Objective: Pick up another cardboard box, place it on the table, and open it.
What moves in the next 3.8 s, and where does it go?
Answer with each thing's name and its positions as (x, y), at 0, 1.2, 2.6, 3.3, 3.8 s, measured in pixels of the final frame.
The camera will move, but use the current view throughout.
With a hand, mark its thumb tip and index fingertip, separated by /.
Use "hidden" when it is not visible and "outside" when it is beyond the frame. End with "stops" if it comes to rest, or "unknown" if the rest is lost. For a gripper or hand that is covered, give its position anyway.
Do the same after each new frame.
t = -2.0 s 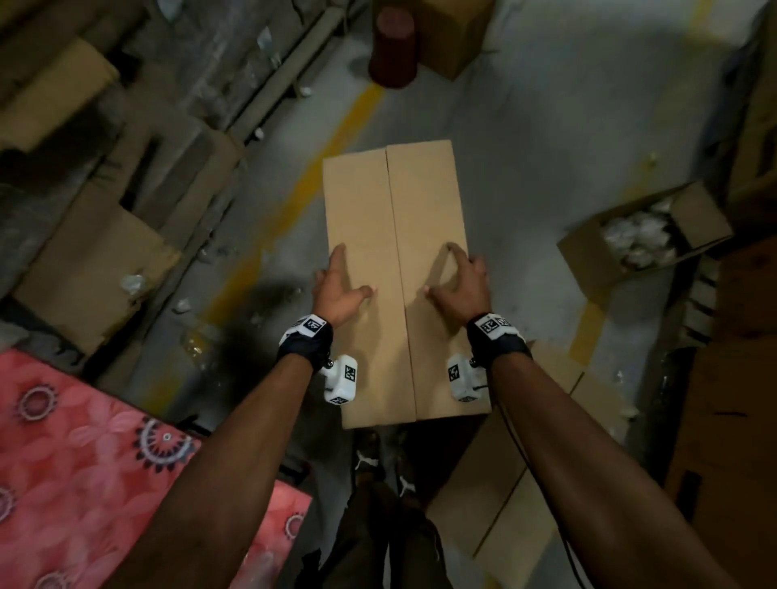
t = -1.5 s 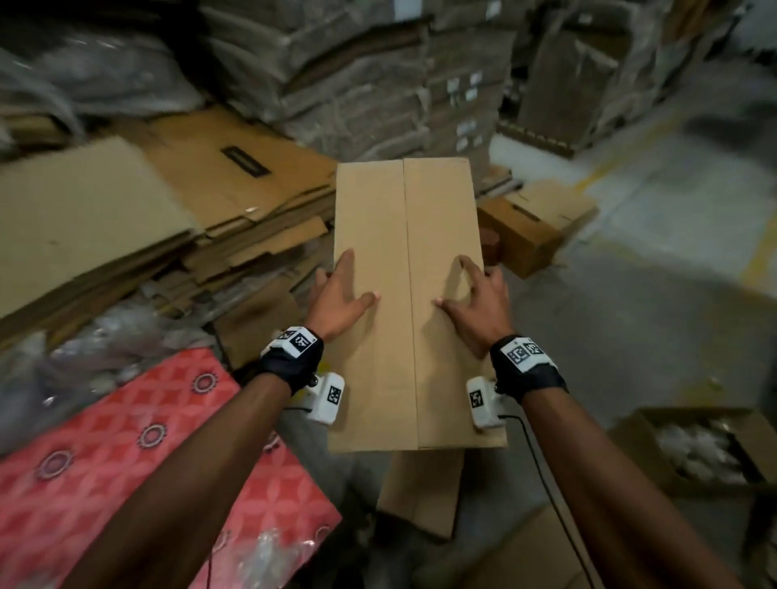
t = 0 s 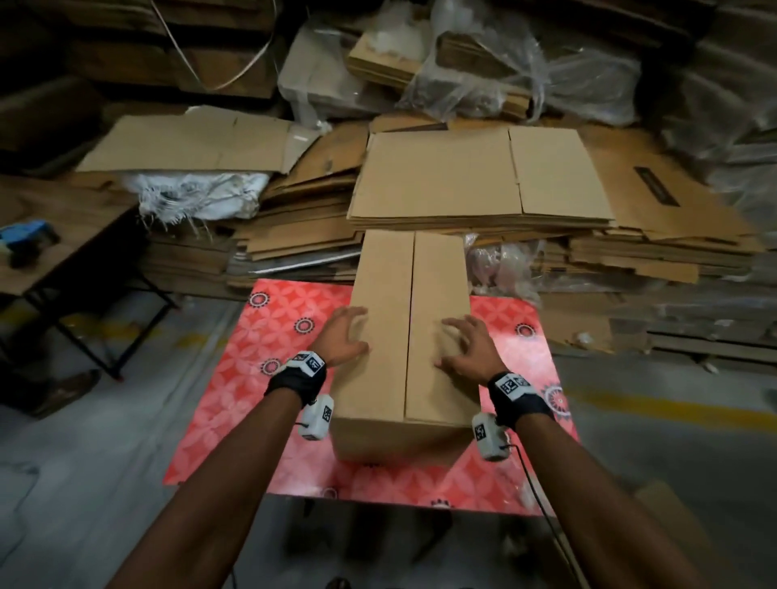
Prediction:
brown cardboard box: (408, 340) (405, 330) (392, 319) (403, 320) (406, 318)
left hand: (367, 346)/(363, 313) (351, 356)/(345, 321) (382, 381)/(380, 357) (380, 380)/(381, 357) (389, 380)/(390, 340)
right hand: (434, 364)/(442, 327) (422, 374)/(426, 349) (438, 353)/(433, 342) (485, 393)/(493, 386) (453, 381)/(455, 362)

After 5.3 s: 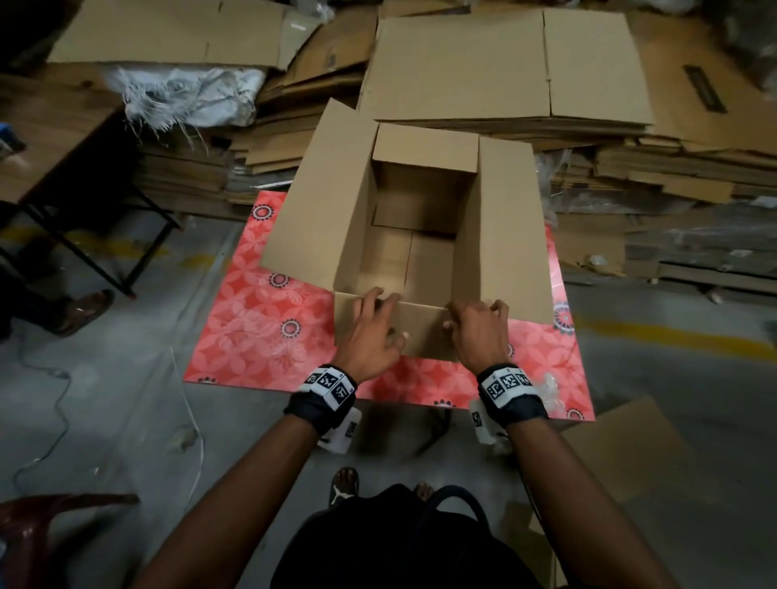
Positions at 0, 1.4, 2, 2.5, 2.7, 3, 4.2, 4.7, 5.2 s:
brown cardboard box: (413, 237) (375, 246) (376, 230) (362, 213) (363, 210) (377, 214) stops
left hand: (403, 336)/(401, 298) (305, 325)/(317, 297) (373, 309)/(365, 263) (386, 290)/(391, 250) (414, 287)/(408, 251) (414, 289)/(408, 250) (366, 297)/(371, 263) (317, 246)/(293, 230) (300, 262)/(244, 254)
right hand: (451, 319)/(451, 322) (385, 305)/(380, 283) (400, 302)/(393, 273) (416, 269)/(426, 270) (437, 268)/(436, 245) (505, 264)/(527, 248) (428, 312)/(432, 270) (452, 251)/(517, 251) (440, 286)/(498, 286)

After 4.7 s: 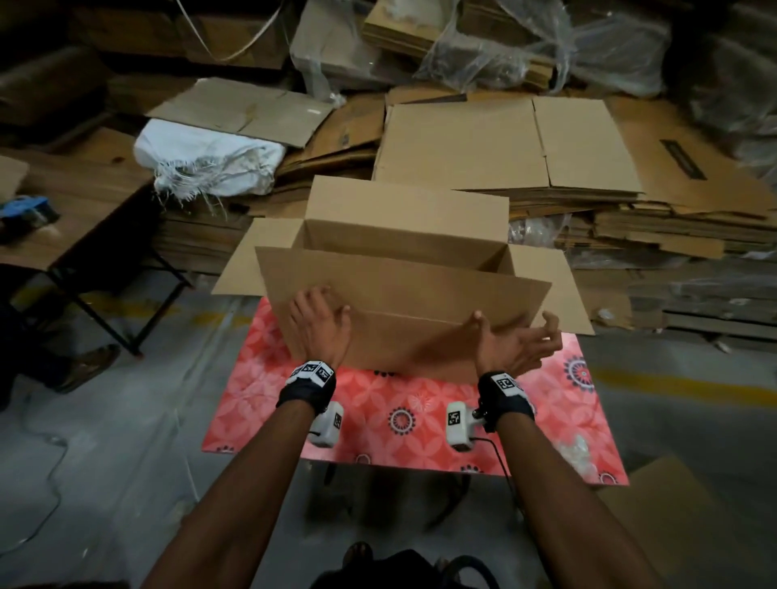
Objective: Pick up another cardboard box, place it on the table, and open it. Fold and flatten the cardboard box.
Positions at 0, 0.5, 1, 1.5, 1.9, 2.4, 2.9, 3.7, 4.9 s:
brown cardboard box: (403, 279) (397, 275) (402, 275) (414, 272) (415, 286) (413, 300) (411, 298) (423, 256) (460, 295)
strip of clear packing tape: hidden hidden hidden hidden hidden hidden hidden (423, 247) (461, 275)
left hand: (346, 313)/(324, 298) (326, 326)/(270, 319) (332, 333)/(279, 325) (333, 308)/(286, 276) (340, 294)/(318, 273) (326, 328)/(291, 303) (328, 352)/(299, 332) (332, 262)/(310, 229) (358, 319)/(355, 311)
right hand: (476, 315)/(539, 314) (462, 347)/(519, 346) (461, 353)/(516, 348) (487, 328)/(542, 293) (484, 321)/(510, 295) (479, 352)/(529, 312) (481, 361)/(520, 356) (503, 267)/(530, 239) (390, 319)/(399, 293)

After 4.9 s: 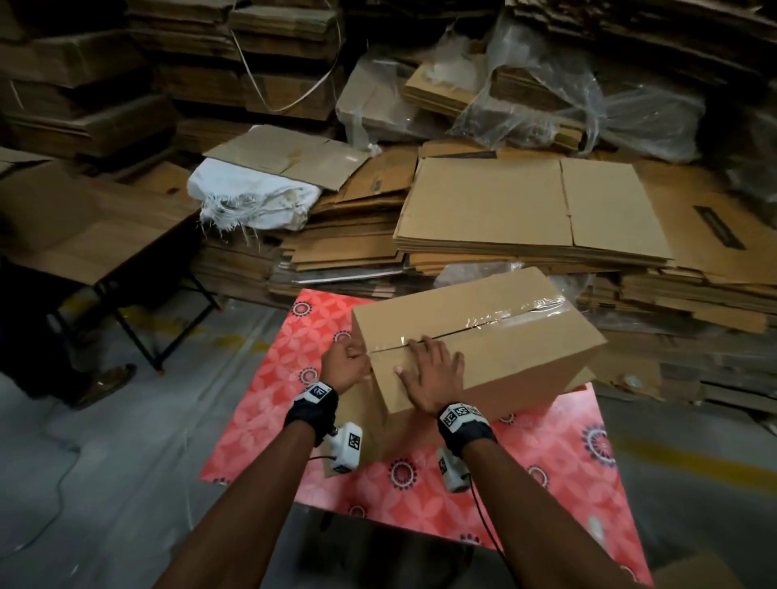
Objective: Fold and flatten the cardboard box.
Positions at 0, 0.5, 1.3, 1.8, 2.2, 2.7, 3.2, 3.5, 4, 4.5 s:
left hand: (367, 363)/(365, 354) (372, 379)/(375, 371) (385, 410)/(381, 383) (385, 410)/(379, 386) (383, 402)/(381, 385) (384, 414)/(383, 412) (381, 401)/(381, 400) (366, 385)/(367, 393) (353, 370)/(349, 368) (372, 369)/(374, 363)
right hand: (398, 367)/(410, 341) (389, 397)/(391, 341) (390, 393)/(391, 343) (390, 357)/(391, 342) (391, 355)/(392, 342) (397, 353)/(395, 344) (398, 352)/(396, 344) (397, 355)/(394, 346) (381, 378)/(377, 361) (395, 365)/(392, 366)

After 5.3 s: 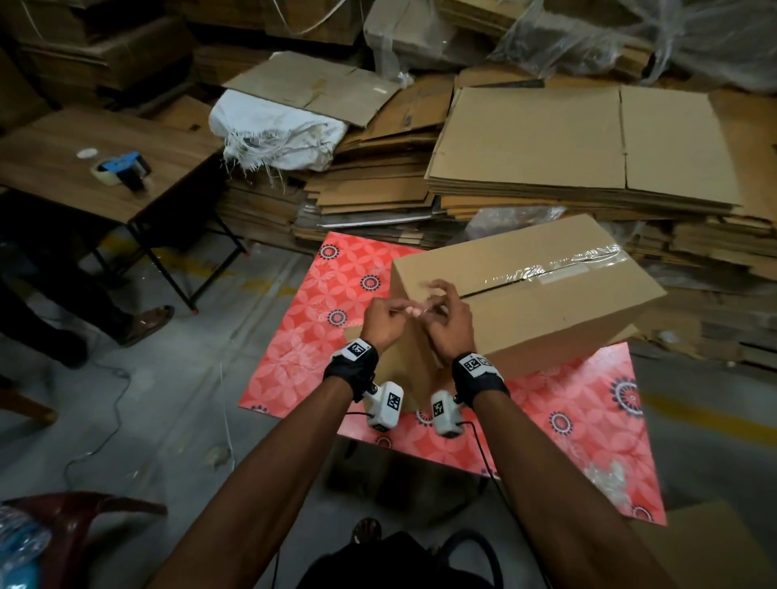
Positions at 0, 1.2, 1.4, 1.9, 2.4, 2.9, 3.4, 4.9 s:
brown cardboard box: (517, 298) (515, 324) (518, 332) stops
strip of clear packing tape: (520, 276) (528, 298) (537, 312) (543, 315) (558, 319) (560, 321) (569, 321) (586, 321)
left hand: (409, 312)/(418, 308) (401, 324)/(390, 282) (396, 323)/(387, 285) (398, 317)/(407, 281) (422, 324)/(414, 298) (423, 324)/(415, 296) (420, 324)/(416, 304) (473, 385)/(476, 319)
right hand: (414, 311)/(424, 289) (412, 309)/(410, 312) (402, 310)/(411, 291) (448, 286)/(445, 295) (451, 322)/(443, 309) (463, 324)/(458, 320) (479, 324)/(478, 297) (507, 322)/(503, 300)

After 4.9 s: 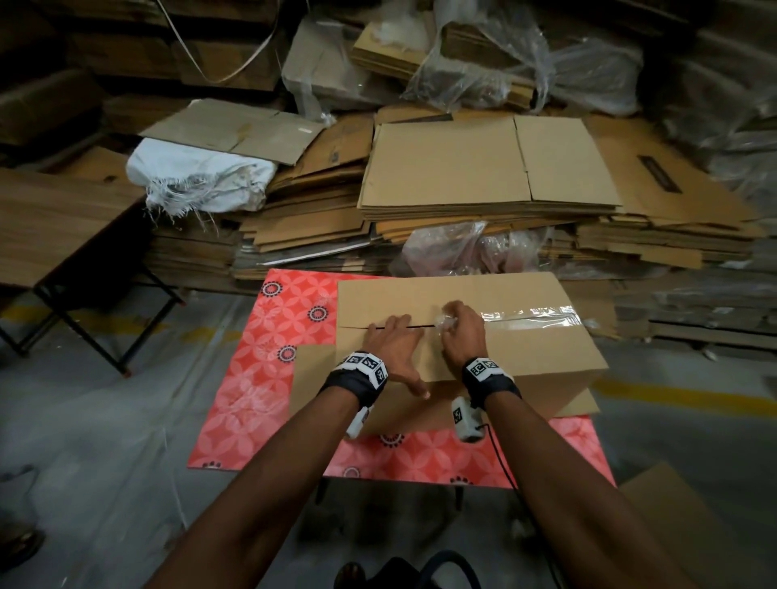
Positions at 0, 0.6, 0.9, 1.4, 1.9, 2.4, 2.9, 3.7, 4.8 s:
brown cardboard box: (459, 342) (424, 336) (420, 334) (418, 334) (417, 334) (420, 336) (420, 337) (421, 339) (415, 333)
strip of clear packing tape: (516, 318) (499, 317) (498, 316) (494, 318) (496, 318) (501, 318) (509, 319) (519, 319) (524, 317)
left hand: (427, 395)/(421, 332) (373, 378)/(376, 323) (421, 368)/(412, 321) (422, 367)/(404, 335) (422, 365)/(399, 333) (419, 364)/(398, 328) (419, 364)/(401, 326) (422, 369)/(405, 340) (462, 360)/(437, 334)
right hand: (448, 330)/(442, 310) (432, 327)/(437, 315) (414, 323)/(437, 316) (411, 316)/(436, 315) (423, 317)/(420, 313) (449, 326)/(440, 314) (474, 328)/(455, 305) (466, 321)/(456, 319) (472, 322)/(468, 318)

